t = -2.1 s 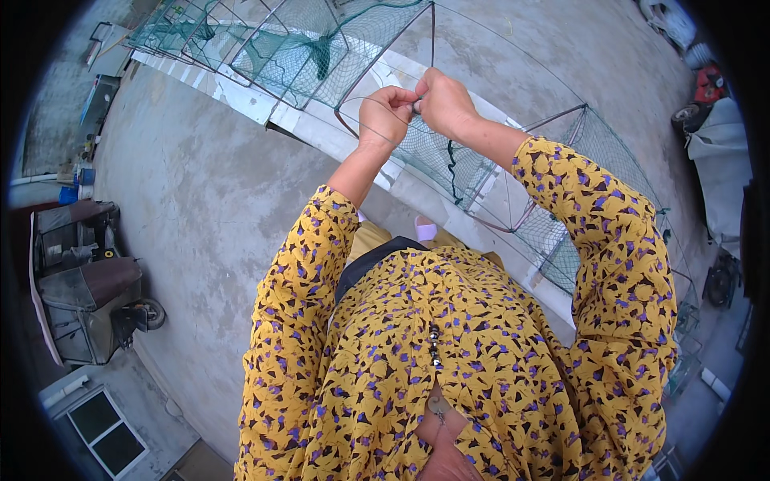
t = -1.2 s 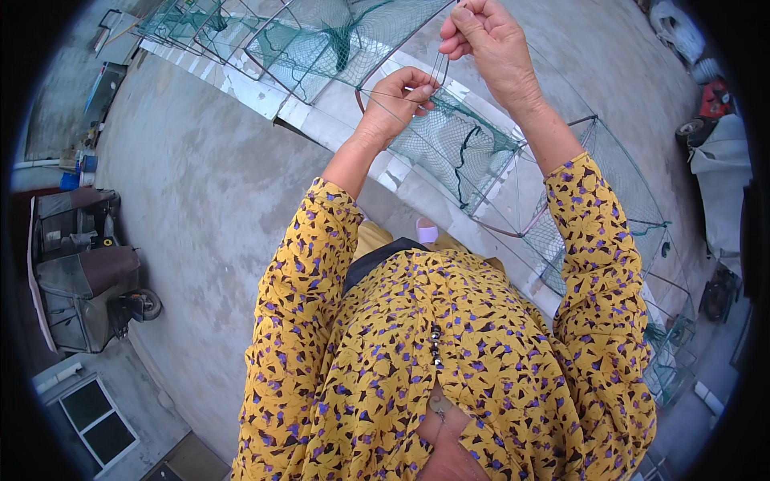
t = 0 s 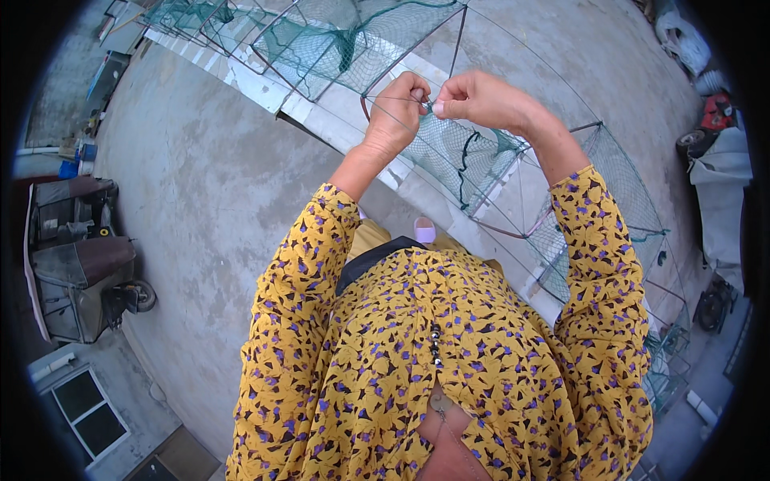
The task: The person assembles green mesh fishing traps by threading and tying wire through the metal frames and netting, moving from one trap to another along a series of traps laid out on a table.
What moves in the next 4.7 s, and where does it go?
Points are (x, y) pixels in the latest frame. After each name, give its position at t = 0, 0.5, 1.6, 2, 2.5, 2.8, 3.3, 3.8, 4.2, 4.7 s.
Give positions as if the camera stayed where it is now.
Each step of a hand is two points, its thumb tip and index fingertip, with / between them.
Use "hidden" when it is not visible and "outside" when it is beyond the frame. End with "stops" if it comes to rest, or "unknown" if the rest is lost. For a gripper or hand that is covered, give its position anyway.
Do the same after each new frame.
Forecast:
green mesh funnel with dark seam: (460, 152) (456, 162) (461, 162) (463, 150) (477, 176) (482, 170) (479, 173) (473, 176) stops
thin dark tying wire: (427, 105) (424, 114) (437, 119) (436, 94) (446, 134) (445, 137) (437, 150) (428, 152) (432, 139) (437, 136)
left hand: (419, 89)/(424, 93) (413, 115)/(419, 115) (430, 131)/(430, 126) (424, 125)/(425, 124) (425, 139)/(425, 137) (439, 144)/(440, 138) (436, 142)/(435, 133) (424, 130)/(419, 120) (431, 136)/(419, 130) (427, 140)/(421, 137)
right hand: (436, 108)/(446, 112) (432, 125)/(436, 123) (449, 128)/(455, 125) (460, 92)/(464, 97) (445, 124)/(441, 120) (452, 114)/(446, 112) (450, 117)/(444, 116) (444, 132)/(440, 120) (440, 134)/(445, 119) (447, 123)/(450, 113)

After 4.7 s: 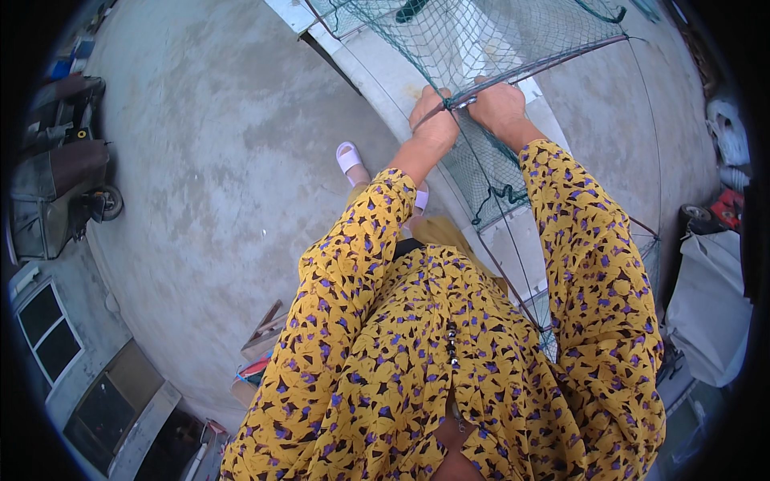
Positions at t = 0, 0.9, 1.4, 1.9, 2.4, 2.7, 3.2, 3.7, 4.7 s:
green mesh funnel with dark seam: (485, 166) (487, 171) (486, 174) (484, 179) (486, 172) (491, 163) (496, 157) (499, 150) (507, 146)
thin dark tying wire: (462, 111) hidden hidden hidden (464, 114) (472, 96) (516, 77) (525, 68) (531, 73)
left hand: (451, 111)/(446, 106) (448, 111)/(443, 110) (453, 111)/(447, 110) (452, 116)/(446, 117) (449, 116)/(450, 111) (438, 114)/(442, 103) (496, 123)/(497, 108) (489, 95)/(502, 87) (492, 83)/(499, 81)
right hand: (476, 102)/(482, 93) (456, 116)/(473, 106) (458, 110)/(458, 114) (454, 112)/(459, 120) (466, 107)/(473, 119) (491, 112)/(521, 124) (537, 47)/(550, 77) (604, 9)/(592, 42) (573, 59)/(581, 53)

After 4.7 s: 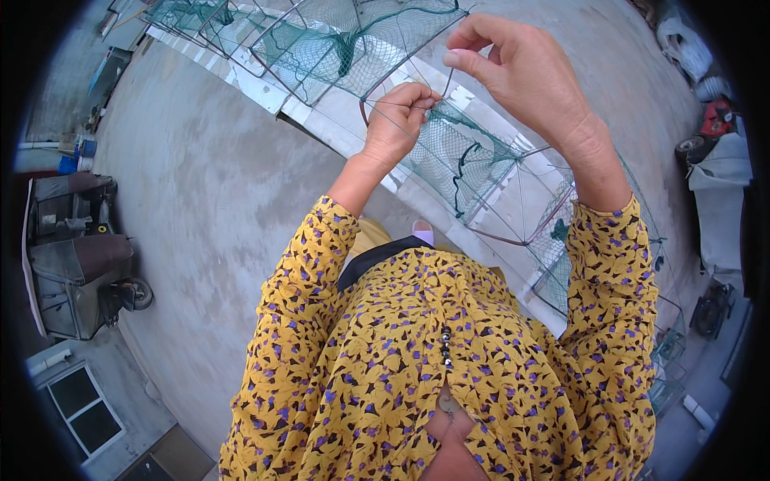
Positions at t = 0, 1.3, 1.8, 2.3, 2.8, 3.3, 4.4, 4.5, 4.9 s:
green mesh funnel with dark seam: (461, 154) (457, 164) (482, 155) (480, 153) (479, 154) (478, 157) (470, 167) (470, 169) (476, 164)
thin dark tying wire: (448, 82) (412, 98) (469, 106) (488, 113) (502, 117) (508, 73) (451, 120) (455, 119) (444, 106)
left hand: (428, 104)/(435, 99) (409, 99)/(407, 101) (444, 98)/(449, 105) (448, 96)/(450, 103) (438, 102)/(446, 99) (454, 121)/(450, 119) (452, 116)/(454, 122) (454, 116)/(453, 121) (438, 102)/(441, 107)
right hand: (459, 55)/(469, 44) (420, 93)/(424, 87) (489, 110)/(499, 116) (531, 125)/(538, 119) (576, 139)/(581, 136) (559, 38)/(566, 49) (464, 122)/(464, 119) (464, 121)/(465, 119) (453, 109)/(461, 112)

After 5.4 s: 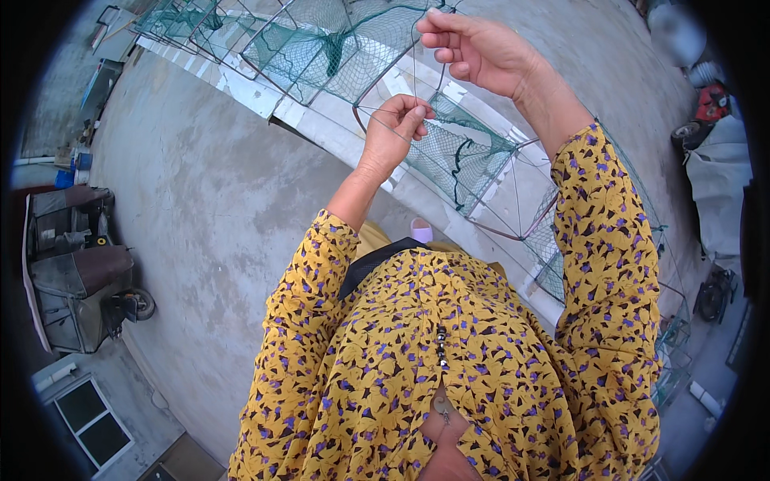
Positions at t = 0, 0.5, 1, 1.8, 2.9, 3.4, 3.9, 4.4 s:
green mesh funnel with dark seam: (458, 154) (455, 157) (460, 156) (466, 157) (473, 204) stops
thin dark tying wire: (415, 70) (416, 90) (427, 102) (406, 77) (533, 69) (539, 66) (539, 99) (535, 123)
left hand: (426, 108)/(430, 108) (424, 104)/(425, 105) (428, 108)/(428, 108) (444, 110)/(440, 105) (532, 52)/(548, 66) (545, 35)/(548, 32) (518, 99)/(515, 95) (495, 92)/(501, 93)
right hand: (432, 19)/(420, 31) (434, 107)/(443, 99) (431, 103)/(440, 112) (345, 8)/(352, 11) (522, 81)/(526, 93) (547, 95)/(550, 91) (566, 78)/(561, 81) (580, 121)/(575, 127)

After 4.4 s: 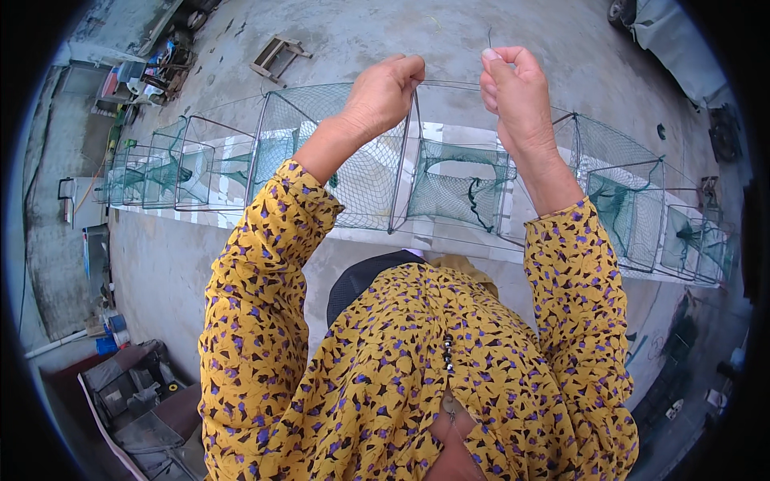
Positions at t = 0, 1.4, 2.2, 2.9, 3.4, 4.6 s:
thin dark tying wire: (455, 84) (437, 89) (419, 39) (415, 93) (426, 100) (401, 46)
left hand: (409, 83)/(414, 80) (404, 94)/(414, 89) (409, 72)/(404, 71) (406, 82)/(408, 77) (410, 80)/(410, 78) (416, 65)/(409, 68)
right hand: (484, 52)/(486, 60) (461, 74)/(455, 81) (424, 2)/(421, 12) (416, 120)/(420, 111) (434, 101)/(437, 103) (557, 80)/(546, 74)

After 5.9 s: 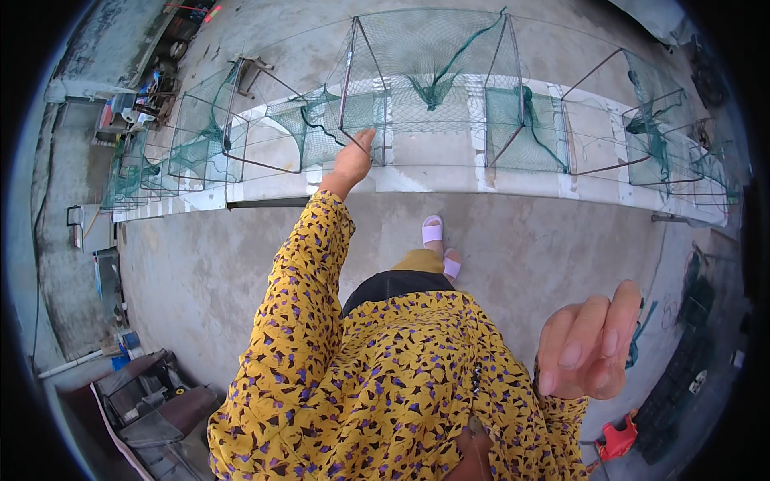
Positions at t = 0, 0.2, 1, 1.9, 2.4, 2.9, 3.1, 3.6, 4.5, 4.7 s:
green mesh funnel with dark seam: (526, 123) (526, 123) (526, 123) (526, 123) (424, 162) (416, 168) (409, 174) (416, 182) (410, 184) (409, 183)
left hand: (364, 151)/(372, 132) (371, 154)/(372, 135) (381, 166)/(383, 157) (357, 252)/(361, 252) (435, 151)/(426, 135) (414, 152)/(400, 145) (418, 163)/(408, 155) (419, 162)/(426, 157) (383, 153)/(382, 153) (377, 161)/(375, 162)
right hand: (605, 392)/(609, 349) (608, 316)/(601, 284) (619, 231)/(604, 212) (464, 84)/(465, 76) (463, 131)/(461, 119) (446, 136)/(457, 129) (442, 149)/(453, 147) (430, 146)/(437, 141) (436, 143)/(430, 145) (445, 143)/(437, 149)

